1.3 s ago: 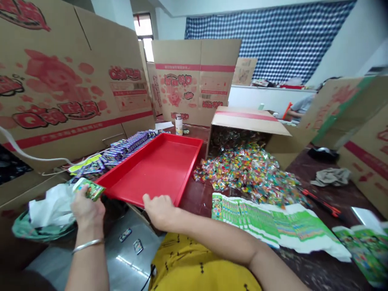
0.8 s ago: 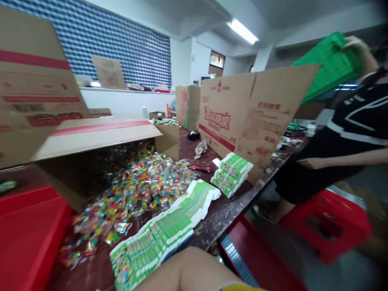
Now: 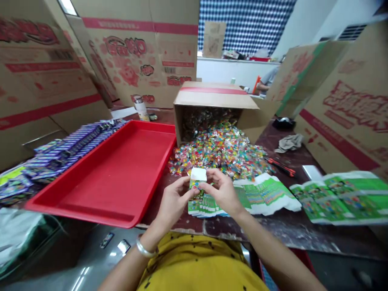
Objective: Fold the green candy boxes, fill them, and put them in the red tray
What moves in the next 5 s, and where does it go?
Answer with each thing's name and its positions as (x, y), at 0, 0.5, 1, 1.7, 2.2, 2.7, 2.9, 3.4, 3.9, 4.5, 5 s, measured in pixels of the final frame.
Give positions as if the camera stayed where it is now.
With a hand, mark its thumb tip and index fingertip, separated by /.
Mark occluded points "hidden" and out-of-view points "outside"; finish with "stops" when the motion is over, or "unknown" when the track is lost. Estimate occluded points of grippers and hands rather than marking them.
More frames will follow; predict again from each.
green candy box: (198, 182) (183, 197) (185, 197) (195, 192) (196, 203) (196, 201) (195, 202) (158, 187) (123, 186) stops
green candy box: hidden hidden hidden hidden hidden hidden hidden (189, 193) (192, 195) (187, 185) (187, 194)
left hand: (200, 190)/(198, 179) (183, 196)/(180, 187) (181, 194)/(180, 188) (191, 191)/(188, 179) (193, 199)/(185, 190) (193, 199)/(191, 183) (191, 198)/(189, 187) (158, 184)/(155, 176) (191, 208)/(188, 188) (191, 195)/(192, 182) (187, 193)/(190, 188)
right hand: (200, 185)/(201, 175) (219, 172)/(218, 173) (201, 168)/(200, 169) (198, 182)/(196, 178) (193, 188)/(194, 188) (190, 184)/(196, 187) (191, 188)/(194, 190) (194, 201)/(196, 169) (191, 185)/(190, 183) (190, 189)/(187, 182) (191, 191)/(195, 188)

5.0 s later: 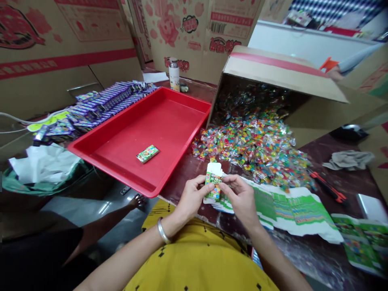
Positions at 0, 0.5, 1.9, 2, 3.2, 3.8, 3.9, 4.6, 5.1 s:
green candy box: (213, 184) (212, 184) (210, 192) (209, 195) (213, 186) (219, 182) (219, 185) (215, 187) (209, 182)
left hand: (217, 185)/(218, 179) (213, 186)/(207, 169) (210, 187)/(211, 174) (209, 188)/(209, 178) (211, 191)/(213, 185) (221, 194)/(216, 169) (221, 193)/(219, 174) (214, 190)/(211, 168) (211, 182)/(209, 167)
right hand: (221, 184)/(224, 181) (218, 183)/(222, 175) (216, 180)/(216, 182) (213, 185)/(213, 184) (224, 174)/(218, 173) (226, 184)/(226, 168) (225, 184)/(224, 173) (217, 175)/(220, 175) (207, 201)/(209, 167)

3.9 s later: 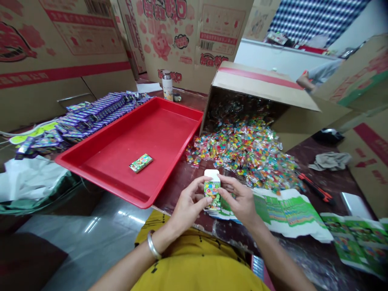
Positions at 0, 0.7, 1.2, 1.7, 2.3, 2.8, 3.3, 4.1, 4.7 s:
green candy box: (212, 191) (206, 193) (199, 188) (176, 179) (148, 169) stops
green candy box: hidden hidden hidden (211, 193) (214, 184) (211, 196) (210, 188) (210, 197) (210, 205)
left hand: (215, 199)/(212, 180) (208, 197)/(205, 174) (205, 188)/(202, 174) (172, 165)/(170, 146) (217, 199)/(211, 175) (218, 203)/(222, 191) (210, 189)/(203, 172) (211, 195)/(205, 181) (209, 197)/(204, 191)
right hand: (219, 189)/(217, 179) (210, 181)/(214, 181) (202, 208)/(203, 174) (218, 174)/(215, 174) (219, 173)/(221, 178) (214, 199)/(220, 191) (215, 183)/(217, 176) (213, 184)/(216, 183) (212, 180)/(210, 181)

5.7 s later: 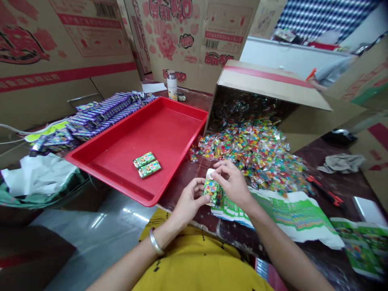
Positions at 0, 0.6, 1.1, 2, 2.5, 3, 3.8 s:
green candy box: (212, 188) (214, 191) (213, 193) (167, 168) (145, 157) stops
green candy box: hidden hidden hidden (217, 195) (220, 190) (217, 194) (213, 187)
left hand: (213, 196)/(209, 184) (217, 195)/(209, 180) (214, 198)/(211, 176) (175, 167)/(171, 147) (220, 207)/(215, 179) (223, 198)/(225, 182) (217, 187)/(219, 185)
right hand: (214, 172)/(214, 177) (218, 181)/(219, 178) (212, 178)/(218, 182) (225, 172)/(224, 174) (223, 174)/(225, 178) (220, 197)/(220, 184) (220, 189)/(223, 185)

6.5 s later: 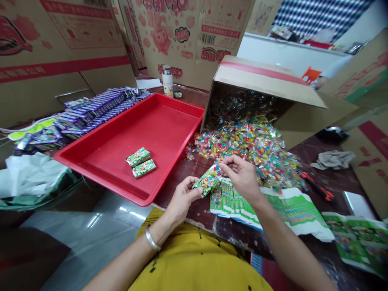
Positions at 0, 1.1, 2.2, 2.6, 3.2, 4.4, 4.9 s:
green candy box: (207, 182) (213, 182) (210, 193) (172, 162) (138, 147) stops
green candy box: hidden hidden hidden (218, 196) (218, 195) (216, 196) (211, 184)
left hand: (206, 189)/(202, 185) (215, 190)/(209, 172) (210, 192)/(209, 175) (175, 165)/(174, 151) (213, 205)/(212, 177) (217, 204)/(223, 187) (210, 188)/(206, 177)
right hand: (220, 165)/(223, 168) (222, 177)/(218, 171) (214, 186)/(214, 183) (214, 189)/(221, 157) (219, 180)/(217, 178) (217, 202)/(217, 197) (215, 183)/(216, 184)

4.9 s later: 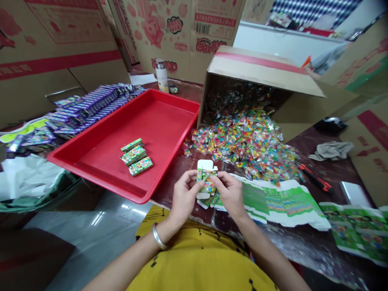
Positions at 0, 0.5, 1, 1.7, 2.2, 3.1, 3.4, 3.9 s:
green candy box: (206, 179) (208, 187) (205, 192) (204, 194) (203, 175) (208, 180) (211, 189) (210, 189)
left hand: (207, 183)/(202, 172) (206, 188)/(206, 177) (203, 188)/(202, 171) (201, 183)/(193, 181) (202, 182)/(199, 178) (210, 187)/(203, 167) (212, 188)/(204, 175) (209, 192)/(206, 170)
right hand: (211, 178)/(212, 179) (211, 177)/(213, 179) (207, 173)/(210, 175) (219, 159)/(215, 155) (230, 151)/(230, 154) (215, 176)/(213, 171) (214, 175)/(215, 173) (211, 173)/(214, 176)

